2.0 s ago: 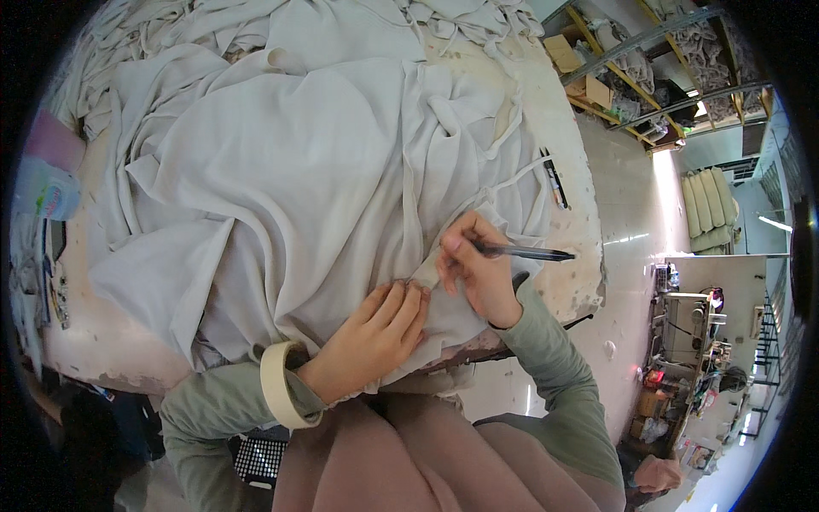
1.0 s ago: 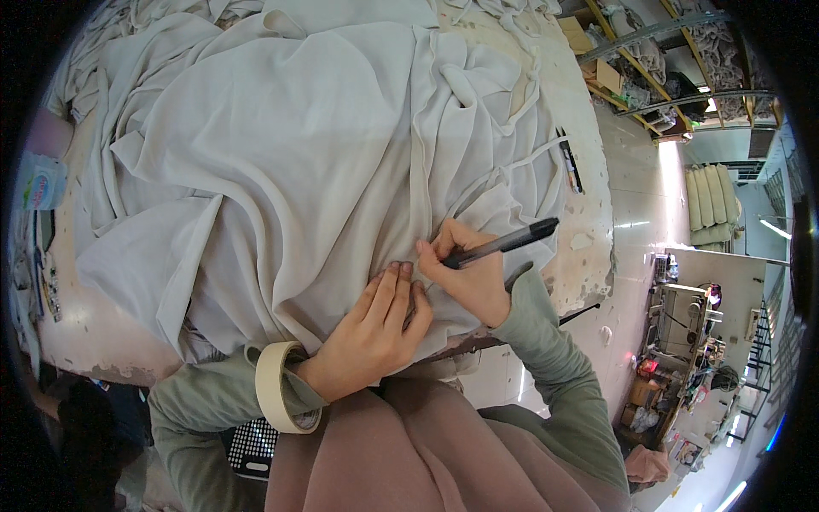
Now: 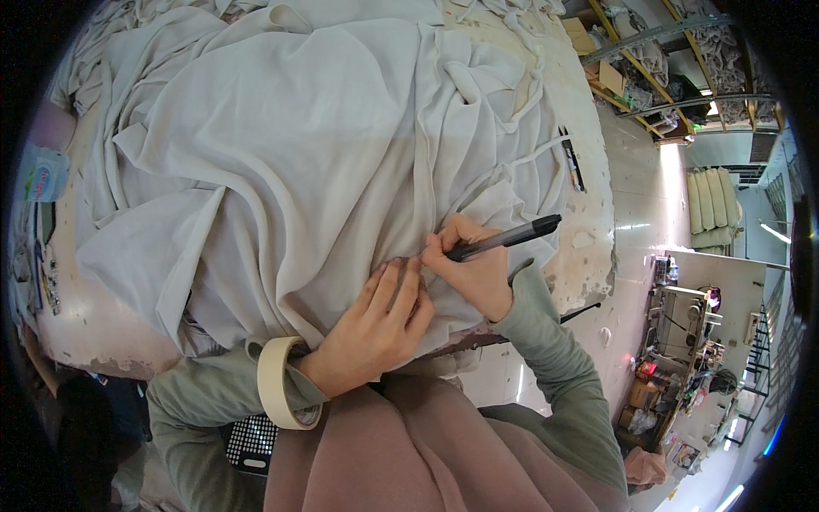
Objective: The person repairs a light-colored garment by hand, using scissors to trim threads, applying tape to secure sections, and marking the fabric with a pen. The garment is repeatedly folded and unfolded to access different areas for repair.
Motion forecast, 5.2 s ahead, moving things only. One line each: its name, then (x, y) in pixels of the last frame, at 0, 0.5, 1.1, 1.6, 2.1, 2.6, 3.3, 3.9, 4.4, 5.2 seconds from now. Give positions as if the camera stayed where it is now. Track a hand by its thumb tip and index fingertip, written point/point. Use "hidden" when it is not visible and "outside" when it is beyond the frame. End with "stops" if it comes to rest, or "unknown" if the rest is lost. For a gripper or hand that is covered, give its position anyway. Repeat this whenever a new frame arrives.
black pen: (504, 239) (497, 238) (500, 240) (499, 234) (505, 230) (507, 231) (513, 229) (516, 226) (505, 248) (507, 250)
left hand: (408, 317)/(413, 287) (409, 316)/(415, 284) (410, 314)/(421, 276) (410, 314)/(421, 276) (411, 310)/(421, 281) (419, 310)/(429, 267) (419, 309)/(434, 268) (417, 308)/(429, 269) (413, 311)/(419, 295) (408, 313)/(419, 291)
right hand: (422, 240)/(446, 252) (417, 243)/(441, 254) (421, 239)/(446, 252) (427, 235)/(449, 248) (433, 229)/(453, 244) (433, 228)/(453, 244) (440, 223)/(460, 240) (444, 219)/(463, 238) (423, 250)/(448, 265) (428, 248)/(446, 259)

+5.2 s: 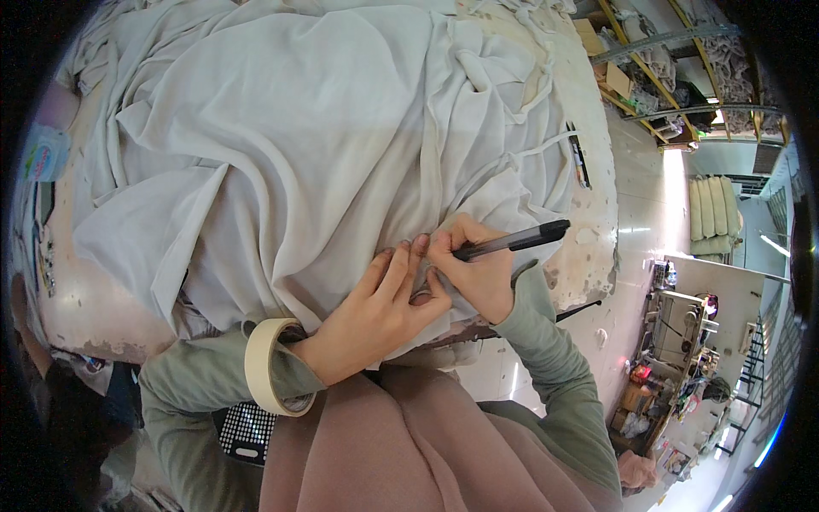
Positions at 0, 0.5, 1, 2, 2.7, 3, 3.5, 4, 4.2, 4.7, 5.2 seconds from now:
black pen: (512, 241) (506, 232) (512, 231) (514, 234) (528, 228) (523, 221) (523, 219) (529, 212) stops
left hand: (408, 302)/(421, 279) (411, 301)/(422, 280) (411, 301)/(422, 280) (413, 299)/(427, 269) (418, 304)/(436, 268) (419, 301)/(439, 264) (421, 299)/(441, 251) (422, 298)/(447, 253) stops
right hand: (432, 236)/(450, 248) (430, 234)/(452, 244) (437, 230)/(459, 244) (439, 227)/(460, 240) (451, 218)/(471, 239) (452, 215)/(472, 235) (454, 211)/(473, 233) (456, 207)/(476, 225) stops

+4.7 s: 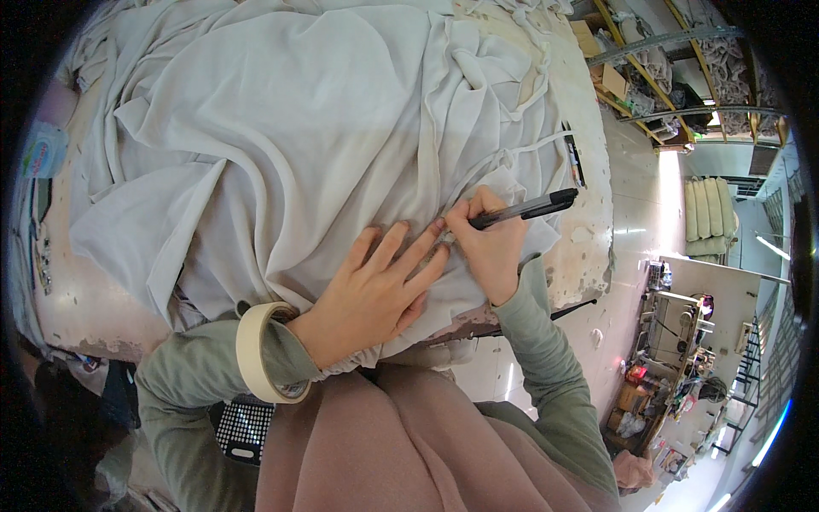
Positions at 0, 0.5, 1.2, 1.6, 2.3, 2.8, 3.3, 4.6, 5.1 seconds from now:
black pen: (520, 211) (520, 209) (525, 208) (517, 232) (514, 231) (511, 227) (531, 228) (599, 187) (660, 180)
light gray garment: (312, 161) (312, 161) (312, 161) (312, 161) (312, 161) (312, 161) (312, 161) (323, 228) (431, 106)
roll of masking tape: (270, 353) (268, 353) (269, 354) (263, 355) (255, 354) (255, 353) (260, 351) (164, 400) (142, 218)
left hand: (416, 294)/(444, 251) (416, 293)/(444, 250) (416, 295)/(443, 251) (412, 303)/(432, 269) (410, 305)/(428, 276) (411, 305)/(428, 276) (416, 303)/(433, 271) (163, 274)/(160, 240) (296, 37)/(317, 17)
right hand: (454, 202)/(476, 225) (455, 203)/(474, 224) (460, 197)/(477, 220) (437, 226)/(460, 245) (437, 227)/(459, 243) (440, 224)/(464, 242) (457, 224)/(466, 233) (575, 196)/(587, 170) (479, 87)/(500, 28)

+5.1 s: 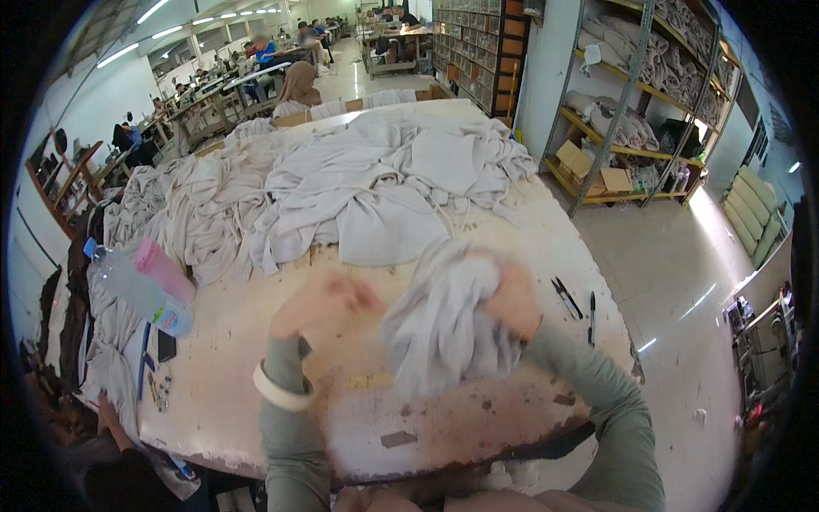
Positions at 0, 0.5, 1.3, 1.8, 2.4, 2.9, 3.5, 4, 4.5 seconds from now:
light gray garment: (448, 317) (441, 159) (452, 160) stops
light gray garment with elastic waistband: (356, 205) (338, 213) (351, 275) (372, 351) (399, 368) (404, 427) (368, 383) (373, 354) (376, 345)
roll of masking tape: (283, 389) (302, 326) (291, 390) (260, 446) outside outside outside (256, 487) outside
left hand: (362, 292)/(369, 273) (327, 228)/(315, 216) (337, 313)/(351, 280) (250, 276)/(246, 263) (419, 454)/(425, 421) (263, 432)/(259, 410) (280, 387)/(256, 368) (253, 309)/(254, 294) (311, 380)/(312, 368)
right hand: (474, 293)/(471, 251) (445, 190)/(459, 165) (325, 285)/(328, 280) (567, 318)/(587, 295) (499, 294)/(502, 266) (512, 349)/(508, 340) (445, 442)/(426, 424) (511, 276)/(514, 254) (484, 316)/(474, 300)

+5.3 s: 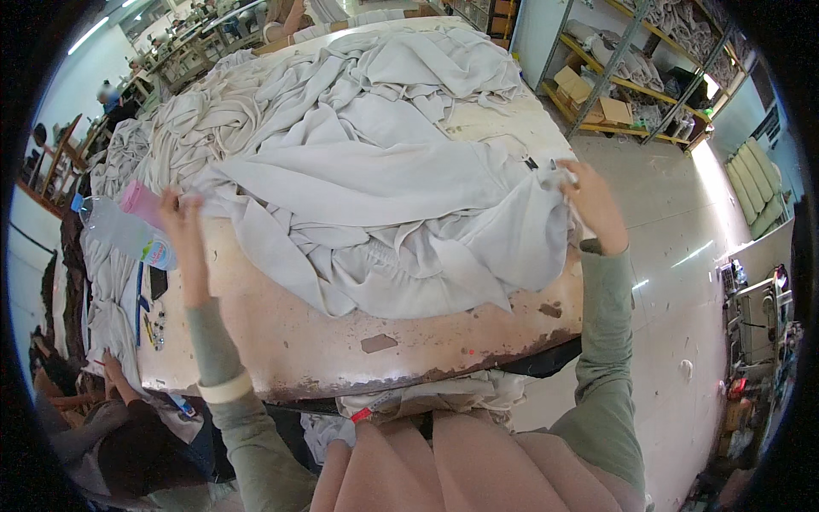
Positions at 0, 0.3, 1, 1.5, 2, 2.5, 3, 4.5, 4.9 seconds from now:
light gray garment with elastic waistband: (390, 224) (391, 224) (376, 226) (330, 168) (356, 265) (346, 251) (361, 264) (384, 250) (381, 252)
roll of masking tape: (227, 387) (275, 387) (237, 384) (225, 418) (307, 479) (302, 454) (317, 470) (321, 461) (301, 453)
left hand: (198, 201)/(188, 187) (381, 271)/(392, 246) (354, 282)/(348, 258) (207, 243)/(194, 218) (287, 350)/(273, 343) (231, 321)/(236, 292) (268, 368)/(271, 321) (274, 323)/(290, 301) (208, 312)/(230, 298)
right hand: (564, 168)/(560, 157) (455, 256)/(456, 239) (484, 216)/(478, 193) (570, 210)/(545, 189) (556, 294)/(539, 275) (555, 273)/(554, 259) (383, 351)/(366, 337) (488, 319)/(471, 303) (507, 336)/(486, 324)

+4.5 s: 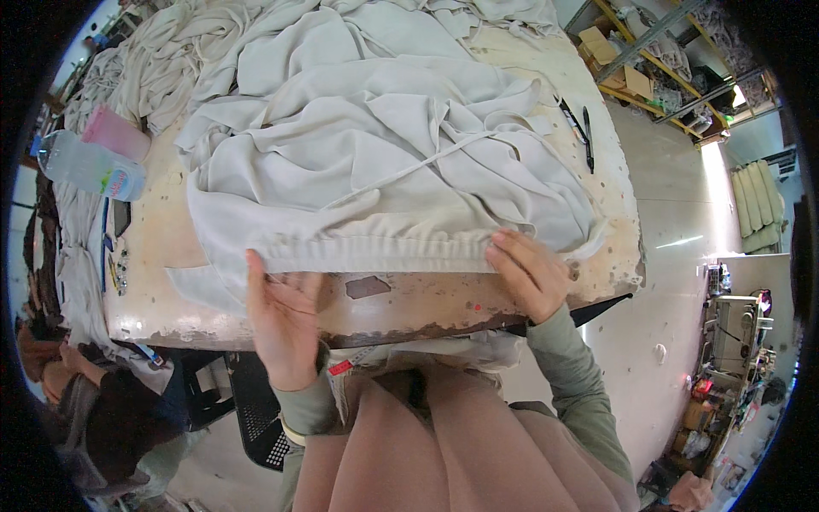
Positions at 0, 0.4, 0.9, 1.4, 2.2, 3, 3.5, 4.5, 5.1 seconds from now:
light gray garment with elastic waistband: (384, 173) (378, 176) (371, 188) (373, 186) (375, 166) stops
roll of masking tape: (297, 435) (274, 412) (321, 434) (317, 428) (341, 396) (429, 266) (442, 283) (424, 284) (421, 306)
left hand: (239, 261)/(261, 232) (168, 248)/(194, 229) (382, 269)/(397, 249) (350, 253)/(352, 236) (295, 94)/(315, 91) (430, 332)/(449, 288) (439, 337)/(449, 311) (424, 334)/(430, 318) (417, 360)/(413, 342)
right hand: (502, 271)/(488, 251) (517, 293)/(498, 276) (498, 314)/(489, 310) (500, 318)/(503, 321) (347, 381)/(343, 290) (448, 299)/(472, 205) (437, 259)/(428, 230) (443, 293)/(439, 264) (458, 306)/(453, 279)

